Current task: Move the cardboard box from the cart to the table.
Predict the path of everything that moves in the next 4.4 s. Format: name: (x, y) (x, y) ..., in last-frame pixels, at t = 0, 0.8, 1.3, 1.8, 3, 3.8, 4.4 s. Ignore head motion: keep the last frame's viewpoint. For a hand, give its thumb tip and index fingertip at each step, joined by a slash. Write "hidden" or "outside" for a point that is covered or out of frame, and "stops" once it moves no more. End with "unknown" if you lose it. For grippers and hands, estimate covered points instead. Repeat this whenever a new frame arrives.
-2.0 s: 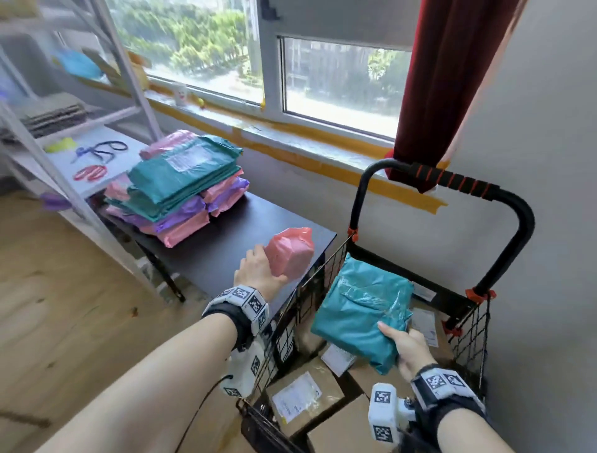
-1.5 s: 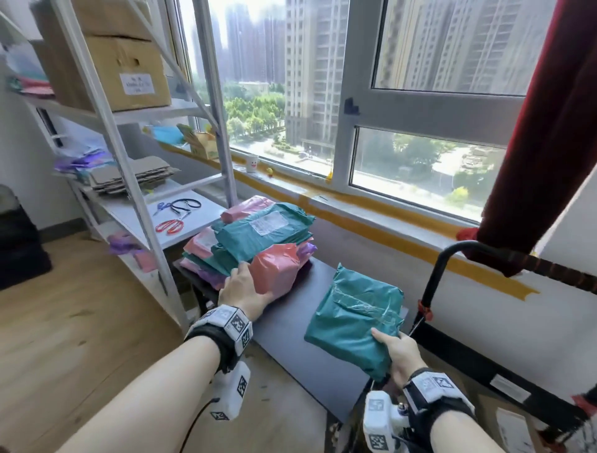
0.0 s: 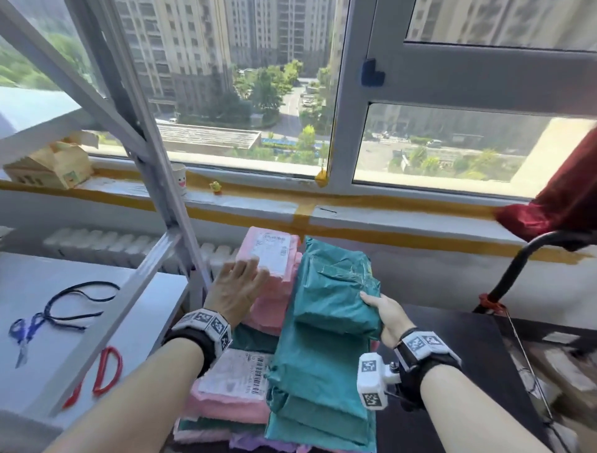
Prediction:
boxy pink parcel: (268, 256) (265, 265) (264, 266) (263, 269) (255, 272) (285, 305) hidden
teal plastic parcel: (338, 293) (323, 286) (320, 286) (324, 288) (314, 289) (345, 320) hidden
left hand: (236, 306)/(258, 274) (264, 278)/(251, 250) (255, 275)/(250, 254) (254, 266)/(248, 245) (258, 284)/(264, 263) (541, 401)/(538, 386) outside
right hand: (356, 296)/(352, 294) (341, 296)/(362, 284) (336, 298)/(357, 284) (338, 297)/(363, 285) (304, 299)/(321, 275) outside/(583, 439) outside

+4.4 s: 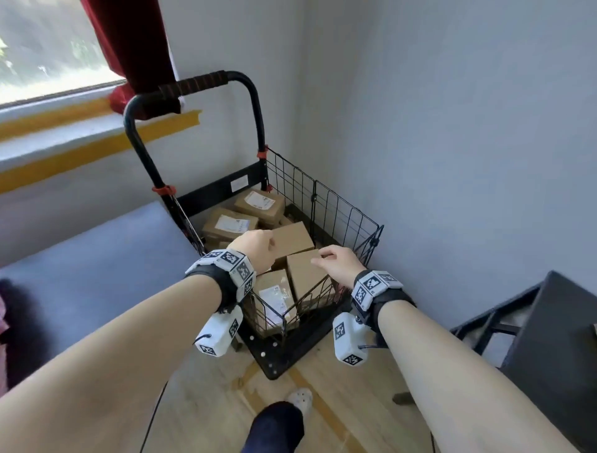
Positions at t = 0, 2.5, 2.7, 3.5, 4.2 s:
flat pink mailer bag: hidden hidden (335, 241) (267, 203) (206, 191)
left hand: (272, 245)/(274, 241) (294, 243)/(297, 244) (293, 237)/(295, 237) (265, 214)/(263, 224) (207, 210)/(196, 216)

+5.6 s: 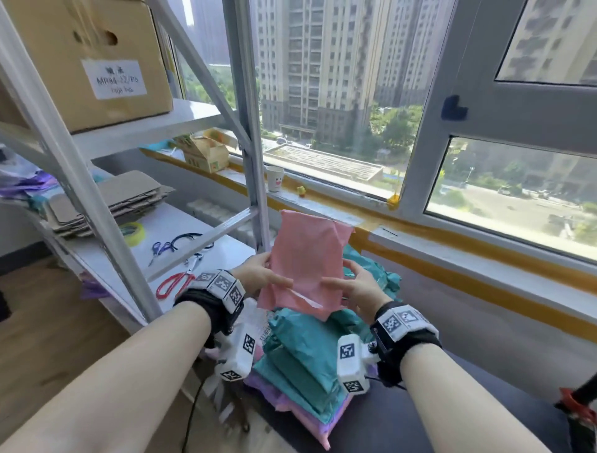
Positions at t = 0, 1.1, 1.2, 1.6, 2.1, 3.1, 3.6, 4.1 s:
flat pink mailer bag: (306, 262) (265, 286) (266, 284) (241, 286) (237, 312) (256, 312) (256, 315) (259, 316)
left hand: (292, 287)/(288, 266) (235, 287)/(223, 294) (236, 292)/(234, 306) (214, 274)/(211, 279) (218, 293)/(216, 299) (246, 294)/(238, 292) (244, 289)/(239, 298) (251, 296)/(242, 294)
right hand: (319, 281)/(331, 260) (288, 283)/(299, 278) (287, 284)/(300, 278) (269, 304)/(278, 297) (284, 321)/(293, 309) (277, 334)/(298, 310) stops

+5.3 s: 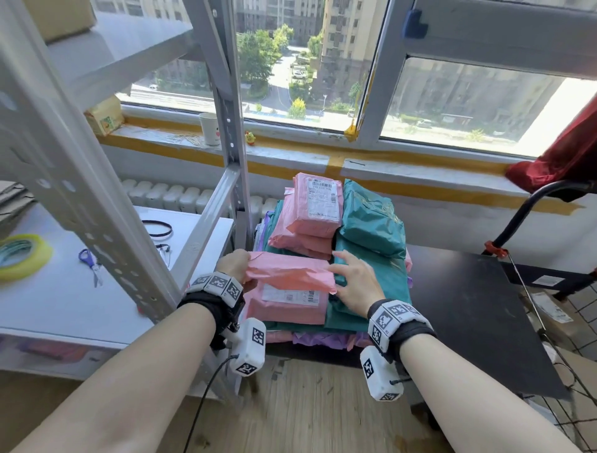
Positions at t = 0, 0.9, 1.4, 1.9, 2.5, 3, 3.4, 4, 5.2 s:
flat pink mailer bag: (290, 273) (273, 278) (291, 284) (289, 284) (292, 278) (291, 278) (291, 277) (285, 275) (285, 275)
left hand: (246, 255)/(253, 263) (243, 269)/(233, 269) (277, 279)/(253, 285) (284, 282)/(252, 285) (279, 273)/(257, 275) (279, 279)/(246, 271) (276, 275)/(247, 271) (511, 317)/(500, 306) (596, 375)/(581, 368)
right hand: (329, 283)/(321, 270) (353, 266)/(354, 262) (349, 279)/(351, 259) (353, 282)/(357, 260) (352, 288)/(356, 265) (354, 288)/(358, 263) (366, 287)/(370, 262) (562, 350)/(553, 320) outside

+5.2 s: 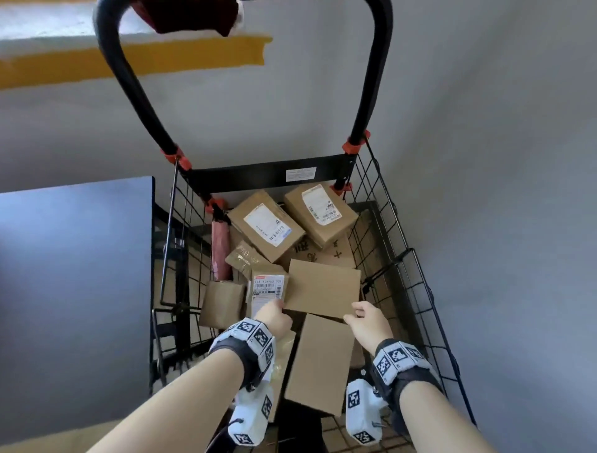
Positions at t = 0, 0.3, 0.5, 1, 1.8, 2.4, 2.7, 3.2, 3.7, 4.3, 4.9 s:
plain brown cardboard box: (323, 289) (325, 286) (324, 288) (330, 287) (208, 188) (4, 215) (7, 214) (5, 218) outside stops
left hand: (284, 318)/(286, 304) (313, 302)/(307, 281) (307, 304)/(292, 284) (305, 296)/(294, 286) (100, 237)/(90, 199) outside outside outside (103, 250)/(112, 235) (285, 309)/(286, 304) (300, 355)/(302, 359)
right hand: (348, 315)/(352, 304) (353, 303)/(366, 291) (350, 308)/(361, 297) (351, 302)/(369, 291) (222, 221)/(261, 184) outside/(8, 213) outside outside/(7, 221) (164, 267)/(200, 242) (345, 325)/(354, 315) (342, 362)/(356, 359)

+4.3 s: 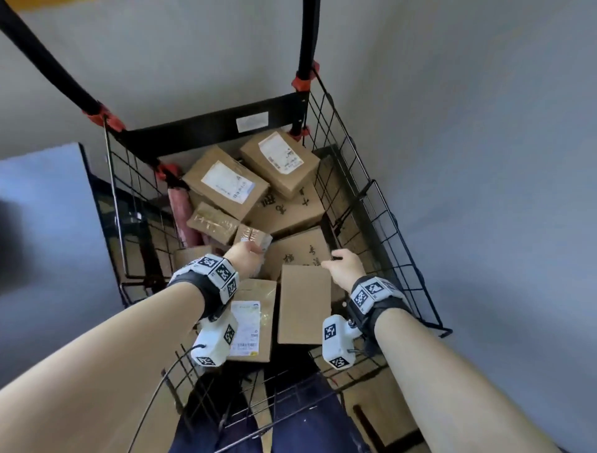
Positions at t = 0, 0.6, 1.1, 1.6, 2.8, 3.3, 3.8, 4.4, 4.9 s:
plain brown cardboard box: (304, 304) (304, 307) (308, 291) (302, 226) outside outside outside outside outside
left hand: (261, 260)/(262, 255) (284, 300)/(287, 302) (288, 283)/(284, 278) (272, 227)/(267, 214) outside outside outside outside outside
right hand: (321, 263)/(328, 253) (324, 298)/(336, 293) (328, 287)/(336, 280) (334, 226)/(333, 207) outside outside outside outside outside

